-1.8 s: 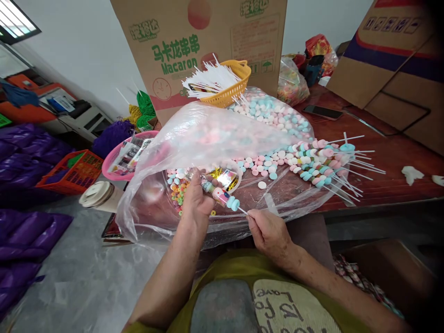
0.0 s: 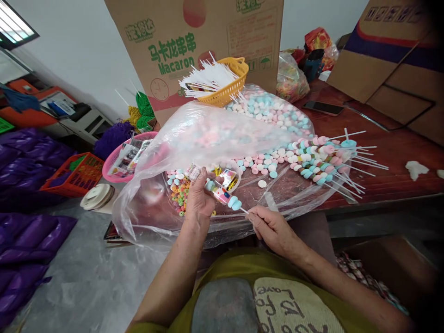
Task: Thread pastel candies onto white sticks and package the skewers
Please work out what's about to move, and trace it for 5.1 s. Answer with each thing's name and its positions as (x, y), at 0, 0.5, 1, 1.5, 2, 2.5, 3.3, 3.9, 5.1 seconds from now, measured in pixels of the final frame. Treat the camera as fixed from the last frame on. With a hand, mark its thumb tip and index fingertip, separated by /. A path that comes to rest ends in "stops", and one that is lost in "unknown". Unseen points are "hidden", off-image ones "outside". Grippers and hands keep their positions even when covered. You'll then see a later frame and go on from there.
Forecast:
pastel candy skewer: (223, 195) (220, 197) (225, 198) (226, 195) (233, 208) (237, 205) (242, 207) (238, 208) (241, 204)
clear printed candy wrapper: (210, 185) (207, 186) (215, 189) (212, 183) (223, 207) (231, 203) (239, 208) (235, 209) (237, 205)
left hand: (206, 168)/(208, 172) (193, 174)/(207, 178) (206, 179)/(222, 184) (213, 173)/(217, 175) (228, 223)/(228, 202) (226, 203)/(228, 198) (239, 209)/(236, 201) (238, 217)/(234, 211) (252, 226)/(259, 199)
right hand: (250, 215)/(248, 225) (247, 219)/(246, 226) (249, 219)/(249, 229) (251, 217)/(247, 220) (268, 215)/(265, 221) (270, 216)/(269, 223) (248, 208)/(257, 216) (249, 210)/(249, 211) (266, 200)/(274, 209)

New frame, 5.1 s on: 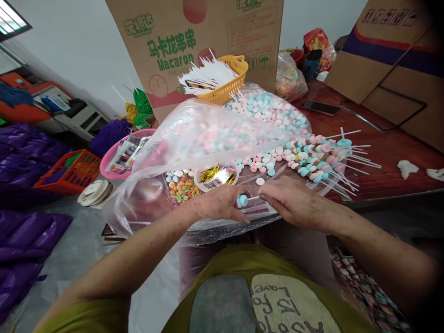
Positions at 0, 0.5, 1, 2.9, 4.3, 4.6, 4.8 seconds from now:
pastel candy skewer: (240, 201) (238, 204) (238, 200) (240, 219) (231, 226) (228, 235) (220, 235)
clear printed candy wrapper: (236, 202) (224, 206) (229, 199) (238, 225) (225, 240) (225, 242) (214, 238)
left hand: (250, 222)/(257, 196) (225, 223)/(229, 218) (241, 212)/(236, 205) unknown
right hand: (264, 196)/(271, 205) (276, 196)/(285, 207) (279, 205)/(286, 216) (245, 203)/(244, 211) (243, 205)/(244, 212) (245, 219)/(232, 215) (246, 222)/(246, 226)

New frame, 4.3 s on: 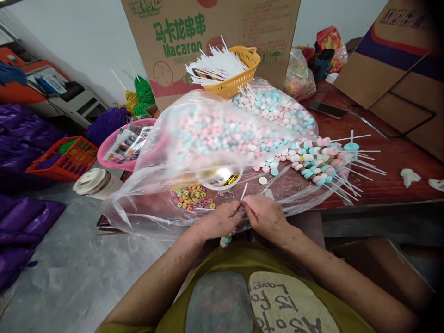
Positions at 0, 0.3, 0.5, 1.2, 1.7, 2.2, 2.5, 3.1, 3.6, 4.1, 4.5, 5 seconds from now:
pastel candy skewer: (233, 224) (231, 233) (222, 232) (206, 227) (199, 231) (197, 227) (200, 221) (224, 215) (235, 223) (238, 224) (238, 231) (238, 226)
clear printed candy wrapper: (227, 238) (228, 240) (215, 235) (203, 235) (198, 240) (198, 236) (202, 231) (224, 225) (234, 231) (238, 232) (236, 239) (237, 233)
gold twist tie: hidden hidden hidden hidden hidden hidden hidden (232, 201) (245, 205) (239, 208) (231, 208) (245, 205)
left hand: (246, 212)/(243, 220) (250, 220)/(243, 231) (246, 226)/(242, 232) (212, 216)/(213, 217) (203, 215)/(204, 215) (198, 206)/(199, 206) (201, 201)/(202, 201) (227, 197)/(228, 195) (245, 205)/(245, 202) (245, 206)/(242, 204) (245, 211)/(248, 217) (248, 208)/(244, 187)
right hand: (247, 203)/(247, 210) (249, 218)/(236, 213) (249, 221)/(249, 224) (223, 178)/(227, 186) (227, 180)/(226, 182) (218, 178)/(225, 176) (226, 171)/(226, 174) (231, 204)/(233, 207) (244, 208)/(239, 186) (250, 209)/(253, 219) (245, 212)/(250, 216) (246, 208)/(251, 219)

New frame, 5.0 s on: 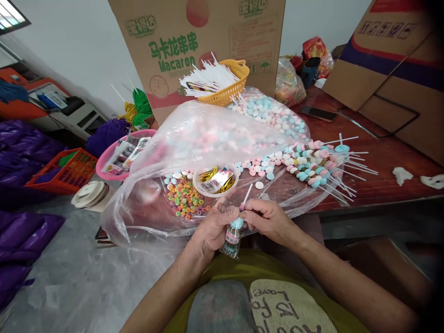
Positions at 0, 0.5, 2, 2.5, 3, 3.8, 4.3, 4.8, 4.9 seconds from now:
pastel candy skewer: (234, 232) (244, 226) (268, 226) (299, 233) hidden hidden hidden hidden hidden
clear printed candy wrapper: (232, 240) (241, 232) (265, 233) (296, 233) hidden hidden hidden hidden hidden
clear printed candy wrapper: hidden hidden hidden hidden hidden (220, 178) (227, 180) (238, 181) (252, 192)
left hand: (242, 214)/(239, 192) (264, 203)/(261, 202) (285, 213)/(277, 218) (297, 236)/(296, 224) (198, 180)/(195, 169) (221, 178)/(216, 178) unknown
right hand: (241, 214)/(246, 225) (260, 204)/(257, 210) (276, 219)/(275, 218) (319, 242)/(319, 250) unknown

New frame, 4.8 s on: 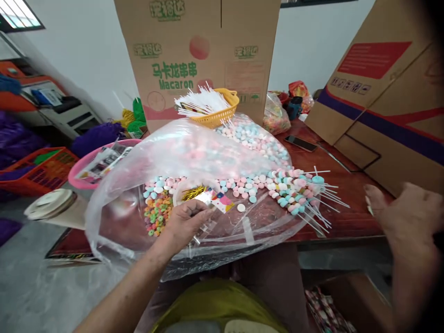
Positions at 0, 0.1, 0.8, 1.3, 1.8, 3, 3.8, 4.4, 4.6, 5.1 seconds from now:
clear printed candy wrapper: (214, 205) (227, 218) (230, 216) (207, 216) (210, 227) (221, 238) (215, 256) (219, 230) (222, 236) (220, 251)
pastel candy skewer: hidden hidden (302, 178) (279, 158) (254, 222) (241, 240) (238, 249) (240, 235) (239, 236) (241, 249)
left hand: (215, 211)/(211, 216) (223, 218)/(221, 224) (221, 226)/(222, 234) (192, 224)/(201, 221) (197, 231)/(202, 229) (229, 257)/(220, 239) (207, 291)/(208, 276) (212, 231)/(212, 224) (220, 239)/(216, 229) (228, 295)/(222, 259)
right hand: (321, 199)/(314, 200) (285, 213)/(279, 212) (262, 184)/(267, 197) (300, 170)/(300, 179) (290, 224)/(269, 220) (270, 241)/(259, 241) (268, 248)/(257, 242) (267, 246)/(258, 246) (271, 244)/(258, 240) (272, 254)/(259, 248)

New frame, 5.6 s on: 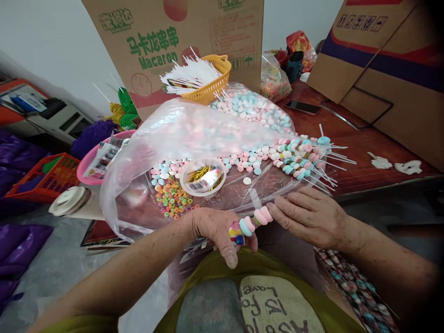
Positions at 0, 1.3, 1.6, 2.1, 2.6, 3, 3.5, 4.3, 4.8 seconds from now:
clear printed candy wrapper: (235, 234) (235, 216) (238, 218) (238, 221) (234, 213) (237, 216) (246, 228) (230, 215) (233, 226)
pastel candy skewer: (253, 222) (255, 211) (253, 214) (252, 218) (252, 213) (252, 218) (253, 225) (250, 215) (252, 224)
left hand: (237, 271)/(252, 248) (242, 236)/(234, 218) (253, 244)/(240, 225) (242, 241)/(252, 205) (239, 225)/(231, 212) (245, 233)/(237, 217) (258, 253)/(255, 231) (225, 217)/(222, 212) (246, 259)/(233, 241)
right hand: (285, 218)/(271, 213) (287, 208)/(276, 210) (281, 212)/(271, 209) (281, 215)/(268, 216) (287, 214)/(272, 216) (280, 220)/(269, 223) (267, 229)/(264, 229) (284, 219)/(267, 217) (287, 227)/(272, 220)

